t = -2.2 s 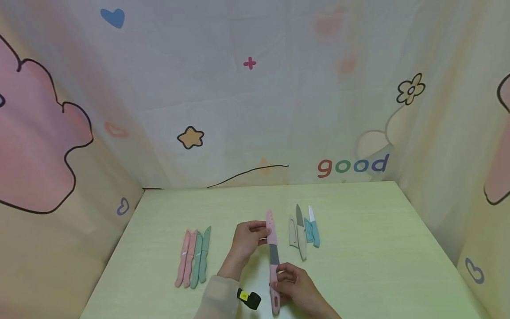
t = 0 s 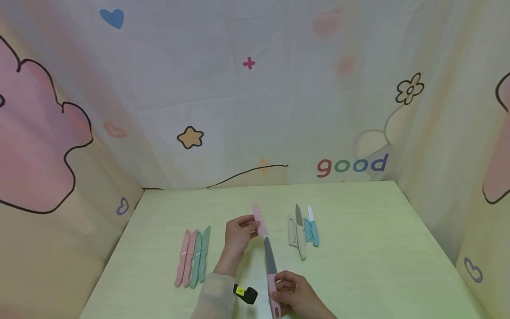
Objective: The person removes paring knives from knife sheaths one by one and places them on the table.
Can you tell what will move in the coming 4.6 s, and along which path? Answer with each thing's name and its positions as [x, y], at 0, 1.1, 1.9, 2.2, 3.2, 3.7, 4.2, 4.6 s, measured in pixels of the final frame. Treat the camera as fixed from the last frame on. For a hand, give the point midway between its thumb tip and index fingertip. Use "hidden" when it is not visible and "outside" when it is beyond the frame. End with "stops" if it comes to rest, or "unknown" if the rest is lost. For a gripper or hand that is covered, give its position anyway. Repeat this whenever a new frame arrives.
pink-handled knife with steel blade: [272, 279] [276, 273] [278, 265] [279, 263] [279, 260] [280, 254] [280, 249] [281, 241]
pink slotted knife sheath: [260, 221] [263, 231] [267, 240] [269, 246] [269, 254] [268, 250] [270, 245] [271, 239]
left hand: [260, 216] [263, 227] [266, 235] [268, 240] [269, 247] [267, 244] [268, 240] [269, 234]
right hand: [271, 279] [274, 273] [277, 264] [278, 262] [278, 257] [279, 252] [280, 247] [281, 239]

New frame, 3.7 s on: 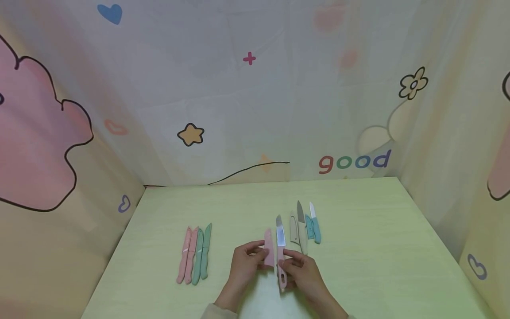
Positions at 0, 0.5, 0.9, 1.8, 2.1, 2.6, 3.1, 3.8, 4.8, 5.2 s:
pink-handled knife with steel blade: [281, 252] [282, 246] [282, 238] [282, 231] [280, 231] [281, 229] [283, 229] stops
pink slotted knife sheath: [269, 247] [271, 243] [273, 236] [273, 229] stops
left hand: [269, 241] [270, 237] [270, 231] [271, 223] [271, 222] [272, 223] [275, 224] [268, 225] [229, 245] [222, 246]
right hand: [280, 249] [282, 244] [283, 236] [280, 234] [280, 236] [282, 235] [284, 235] [279, 235] [239, 245] [234, 246]

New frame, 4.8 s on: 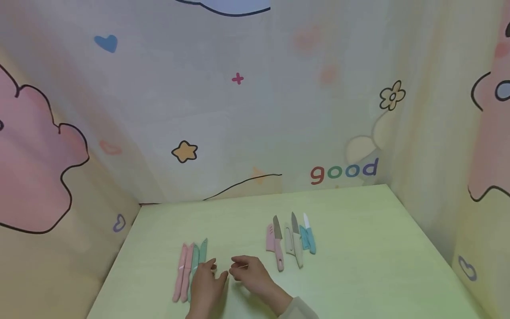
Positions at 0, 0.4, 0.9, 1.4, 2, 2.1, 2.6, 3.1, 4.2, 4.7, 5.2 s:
green-handled knife with white blade: [202, 262] [202, 262] [202, 262] [202, 272] [204, 272] [205, 272] [206, 272] [209, 271] [231, 267] [236, 268] [237, 268]
green knife sheath: [204, 251] [204, 251] [204, 251] [203, 252] [204, 253] [209, 252] [215, 253] [213, 252] [228, 244] [232, 244] [233, 244]
left hand: [225, 258] [217, 259] [208, 263] [208, 265] [205, 264] [207, 263] [209, 262] [213, 262] [234, 255] [237, 252] [235, 244]
right hand: [234, 257] [228, 259] [216, 266] [213, 269] [216, 267] [217, 268] [217, 267] [221, 265] [237, 259] [239, 259] [241, 261]

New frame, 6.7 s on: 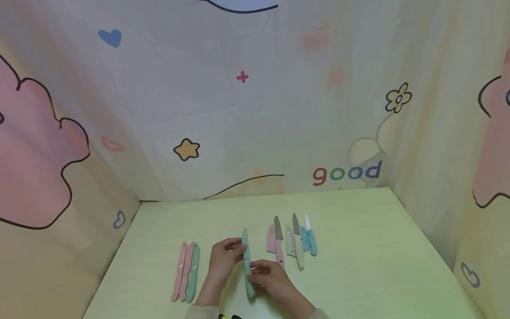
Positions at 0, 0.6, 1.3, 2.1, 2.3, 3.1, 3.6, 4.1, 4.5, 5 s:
green-handled knife with white blade: [248, 269] [254, 270] [260, 271] [263, 271] [265, 271] [265, 275] [264, 276] stops
green knife sheath: [245, 244] [252, 244] [259, 244] [262, 245] [264, 244] [264, 245] [262, 244] [261, 241] [260, 239] [256, 235]
left hand: [246, 237] [253, 237] [260, 238] [263, 238] [263, 239] [264, 239] [262, 237] [261, 234] [260, 232] [256, 228]
right hand: [250, 264] [255, 264] [260, 265] [264, 265] [265, 265] [266, 269] [265, 271] [265, 272] [265, 273] [264, 277]

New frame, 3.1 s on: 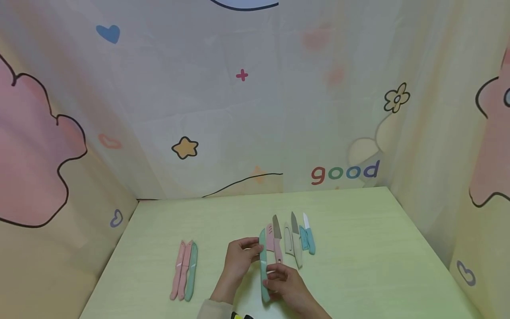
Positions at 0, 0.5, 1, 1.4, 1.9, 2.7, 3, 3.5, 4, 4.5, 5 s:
green-handled knife with white blade: [264, 274] [262, 275] [262, 275] [262, 275] [260, 277] [265, 275] [267, 266] [269, 257] stops
green knife sheath: [263, 244] [261, 243] [260, 240] [259, 238] [254, 234] [252, 243] [257, 249] [261, 253] stops
left hand: [263, 238] [261, 236] [260, 233] [259, 231] [255, 227] [253, 237] [257, 241] [262, 246] [263, 247] stops
right hand: [265, 267] [264, 269] [264, 270] [263, 272] [262, 276] [267, 271] [268, 263] [270, 253] stops

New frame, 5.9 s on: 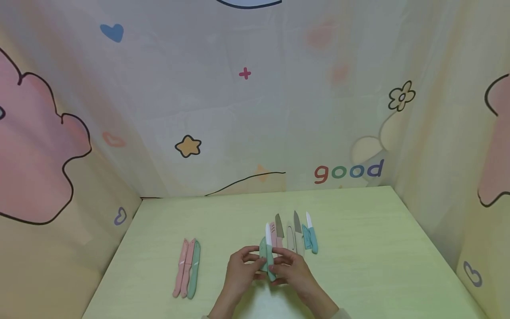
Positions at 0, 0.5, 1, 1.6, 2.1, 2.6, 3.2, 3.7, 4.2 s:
green-handled knife with white blade: [269, 252] [267, 250] [263, 249] [261, 244] stops
green knife sheath: [263, 253] [261, 253] [256, 251] [255, 246] [256, 244] [256, 243] stops
left hand: [265, 247] [262, 247] [257, 245] [255, 241] [256, 239] [255, 239] [257, 239] stops
right hand: [270, 252] [267, 250] [264, 249] [262, 244] [262, 242] [263, 241] [262, 243] [264, 247] [266, 247]

